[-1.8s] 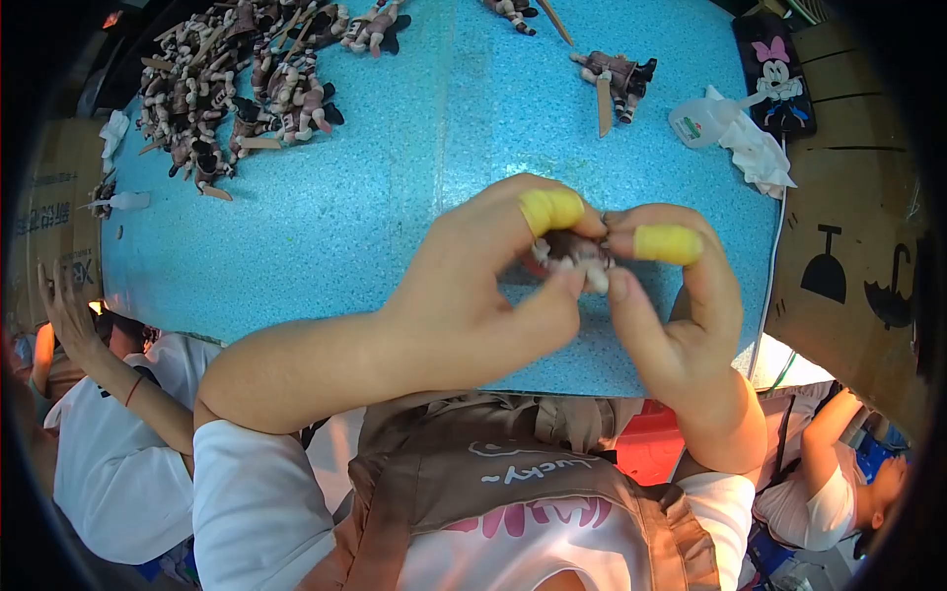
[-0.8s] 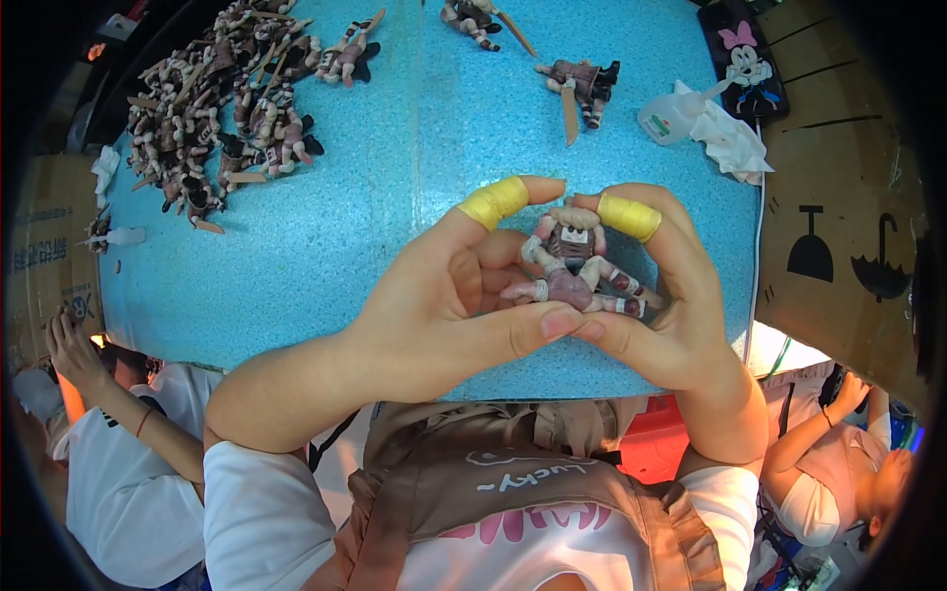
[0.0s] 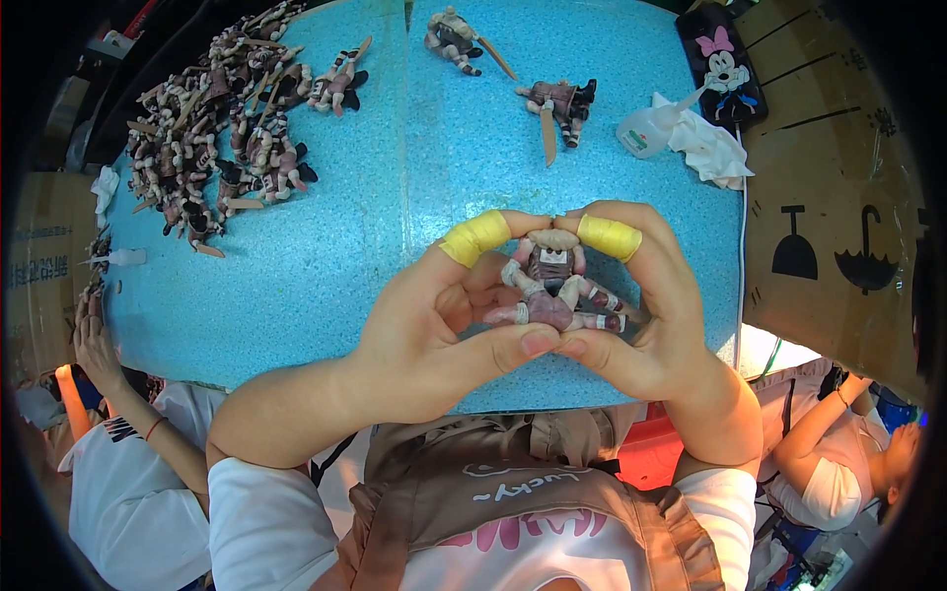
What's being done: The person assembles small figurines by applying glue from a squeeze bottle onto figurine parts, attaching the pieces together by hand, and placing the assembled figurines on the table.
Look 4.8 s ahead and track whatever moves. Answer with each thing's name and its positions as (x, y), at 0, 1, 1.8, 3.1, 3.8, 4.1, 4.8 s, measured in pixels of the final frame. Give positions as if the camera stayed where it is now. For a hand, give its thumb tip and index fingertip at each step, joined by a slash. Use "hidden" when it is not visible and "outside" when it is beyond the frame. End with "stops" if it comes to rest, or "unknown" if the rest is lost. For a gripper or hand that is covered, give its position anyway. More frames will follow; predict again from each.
brown and beige figurine with sword: (552, 282) (530, 284) (461, 291) (508, 262) hidden hidden hidden
brown and beige figurine with sword: (453, 40) (453, 40) (453, 40) (453, 40) (453, 40) (462, 48) (463, 221)
translucent glue squeeze bottle: (648, 130) (648, 130) (648, 130) (648, 130) (623, 126) (622, 137) (684, 267)
left hand: (549, 345)/(539, 214) (530, 301)/(516, 176) (459, 309)/(452, 187) (485, 267)/(496, 177) unknown
right hand: (553, 344)/(577, 236) (550, 312)/(564, 259) (519, 318)/(514, 289) (666, 266)/(743, 227) (614, 156)/(638, 126) (617, 164)/(636, 142) (721, 270)/(675, 205)

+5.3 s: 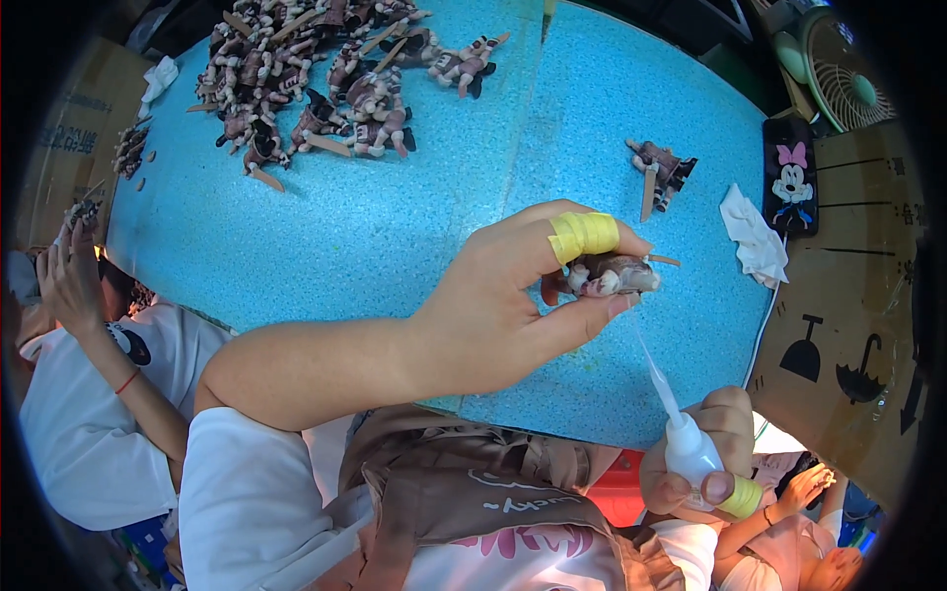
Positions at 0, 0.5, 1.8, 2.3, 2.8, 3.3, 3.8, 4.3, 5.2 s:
brown and beige figurine with sword: (610, 276) (609, 279) (610, 271) (606, 263) (612, 265) (602, 258) (602, 276) (605, 294) (607, 326)
translucent glue squeeze bottle: (691, 451) (681, 443) (696, 431) (698, 428) (690, 426) (732, 259) (717, 253) stops
left hand: (603, 311)/(634, 253) (598, 313)/(631, 256) (589, 305)/(618, 245) (593, 297)/(614, 232) (607, 301)/(622, 232) (570, 274)/(580, 218) (557, 248)/(569, 212) (566, 265)/(577, 227) (609, 357)/(619, 312)
right hand: (643, 484)/(707, 471) (630, 474)/(690, 463) (641, 454)/(698, 453) (656, 457)/(700, 451) (658, 449)/(686, 447) (711, 279)/(727, 240) (745, 405)/(788, 414) (790, 364)/(784, 358) (647, 346)/(678, 336)

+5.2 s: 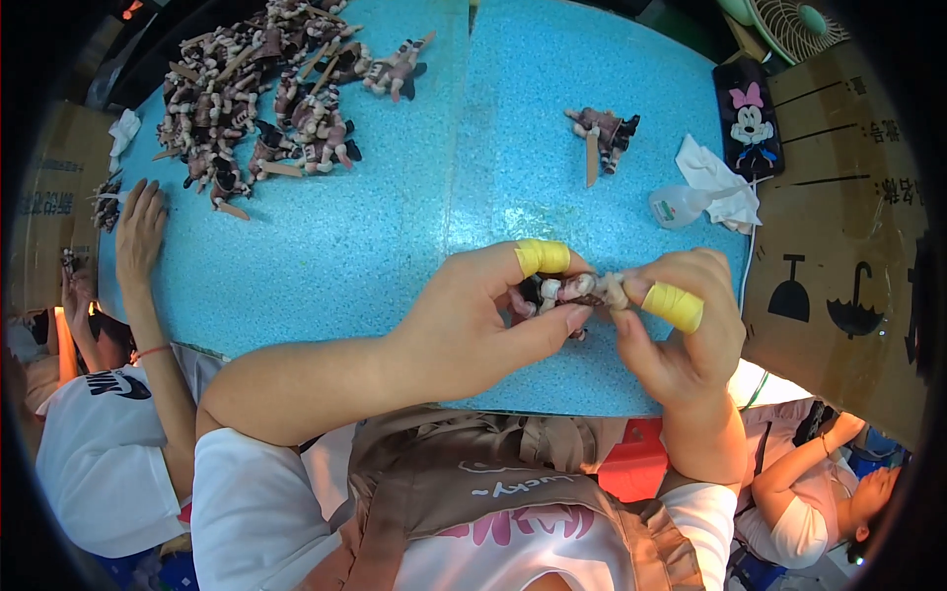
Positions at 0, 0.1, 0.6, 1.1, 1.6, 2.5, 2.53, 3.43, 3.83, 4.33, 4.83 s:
brown and beige figurine with sword: (562, 293) (560, 286) (572, 293) (576, 295) (577, 300) (579, 282) (581, 281) (596, 281) (566, 299) (564, 301) (529, 243)
small beige figurine collar piece: (613, 291) (610, 286) (607, 299) (594, 307) (588, 315) (588, 246) (589, 245) (609, 255) (556, 298) (556, 298) hidden
left hand: (575, 324)/(580, 279) (573, 318)/(579, 272) (567, 313)/(588, 267) (565, 326)/(594, 267) (563, 325)/(598, 272) (573, 298)/(576, 237) (574, 306)/(575, 234) (572, 338)/(582, 207) (569, 315)/(580, 205) (565, 316)/(574, 209) (547, 206)/(544, 174)
right hand: (612, 307)/(636, 292) (608, 300)/(635, 286) (603, 315)/(632, 305) (602, 322)/(626, 324) (597, 324)/(608, 293) (572, 326)/(609, 233) (574, 330)/(610, 236) (588, 350)/(616, 254) (573, 323)/(595, 280) (568, 322)/(586, 285) (681, 256)/(773, 209)

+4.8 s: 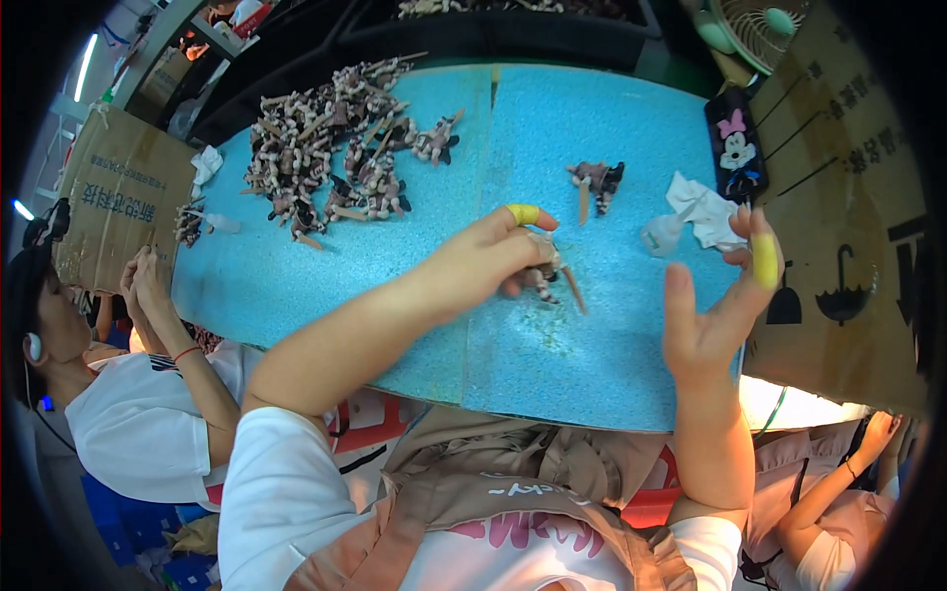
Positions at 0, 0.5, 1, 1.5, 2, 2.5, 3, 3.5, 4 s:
brown and beige figurine with sword: (596, 180) (596, 180) (600, 245) (557, 261) (550, 254) stops
translucent glue squeeze bottle: (663, 233) (667, 223) (645, 240) (629, 284) (653, 371) (633, 376) (623, 372) (627, 367) (641, 362)
left hand: (548, 242)/(552, 220) (616, 148)/(581, 115) (586, 285)/(599, 225) (567, 286)/(573, 246) (562, 284)/(564, 236) (558, 291)/(562, 241) (558, 289)/(562, 239) (559, 289)/(562, 240) (558, 286)/(562, 232)
right hand: (656, 271)/(728, 214) (653, 235)/(672, 221) (628, 254)/(622, 224) (606, 312)/(611, 255) (618, 396)/(669, 362) (619, 414)/(641, 388) (614, 396)/(631, 387) (619, 392)/(636, 380) (629, 385)/(643, 382)

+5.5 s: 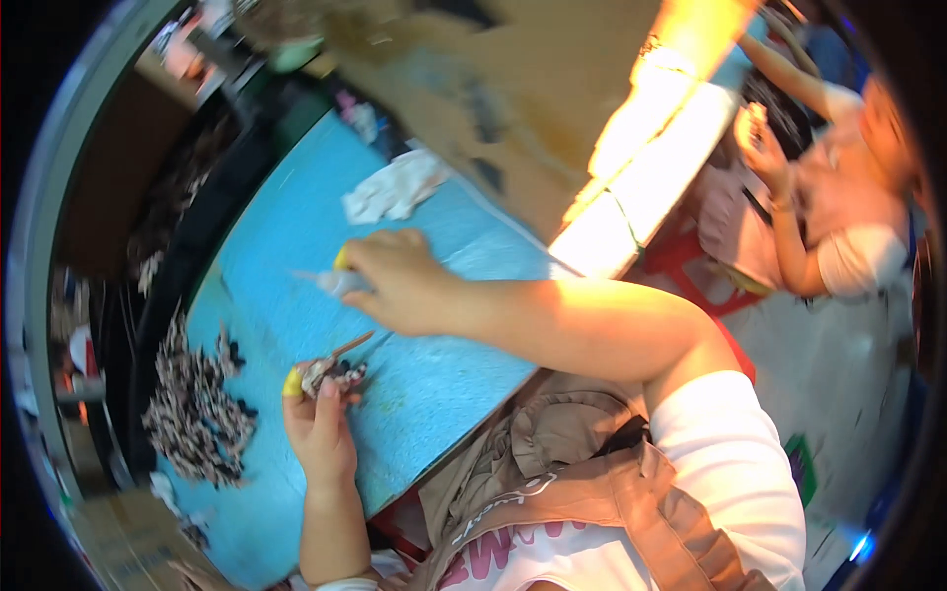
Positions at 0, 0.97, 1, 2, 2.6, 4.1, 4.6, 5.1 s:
brown and beige figurine with sword: (331, 377) (352, 363) (353, 365) (372, 379) (357, 383) (352, 379) (348, 385) (340, 379)
small beige figurine collar piece: hidden hidden hidden (354, 357) (355, 374) (336, 354) (331, 362) (325, 356)
left hand: (328, 382)/(312, 359) (347, 369)/(332, 346) (351, 370)/(335, 346) (384, 393)/(370, 365) (377, 397)/(359, 364) (361, 404)/(337, 343) (359, 416)/(321, 352) (370, 412)/(308, 349)
right hand: (351, 299)/(349, 271) (544, 126)/(541, 122) (546, 133)/(542, 126) (367, 365)/(340, 354) (376, 390)/(358, 370) (385, 399)/(328, 344) (387, 408)/(330, 352) (366, 409)/(317, 349)

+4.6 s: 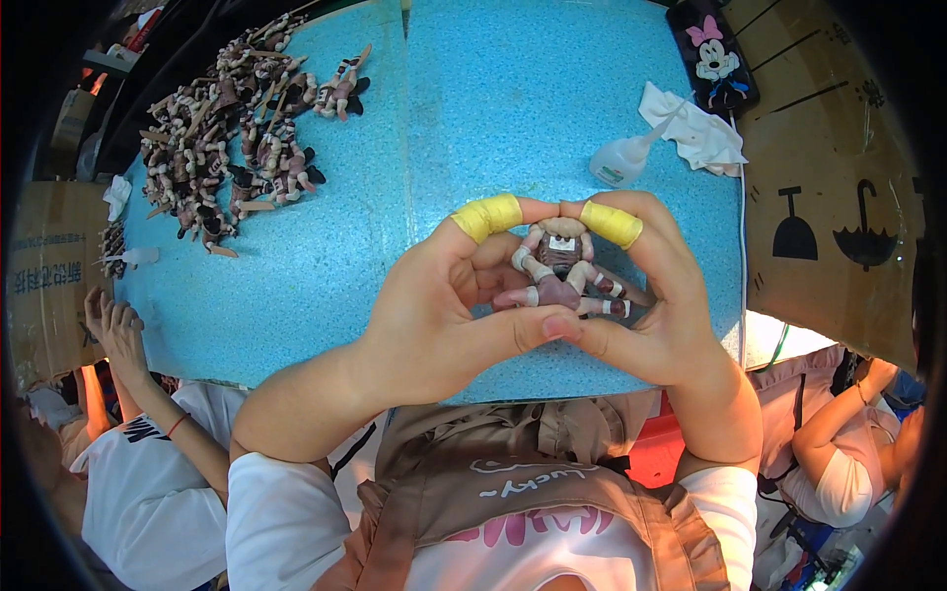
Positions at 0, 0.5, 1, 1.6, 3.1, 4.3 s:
brown and beige figurine with sword: (559, 269) (567, 259) (538, 269) (532, 271) hidden hidden
brown and beige figurine with sword: (340, 90) (340, 90) (340, 90) (340, 90) (446, 130) (480, 231)
translucent glue squeeze bottle: (621, 160) (621, 160) (621, 160) (621, 160) (582, 153) (628, 388)
small beige figurine collar piece: (561, 226) (572, 215) (528, 277) (527, 281) hidden hidden
left hand: (563, 324)/(550, 201) (556, 320)/(551, 185) (541, 294)/(543, 175) (535, 299)/(541, 186) (418, 138)/(428, 70) (521, 260)/(513, 206)
right hand: (562, 325)/(578, 217) (561, 316)/(587, 205) (573, 297)/(554, 243) (570, 299)/(549, 249) (571, 184)/(590, 161) (602, 432)/(638, 418)

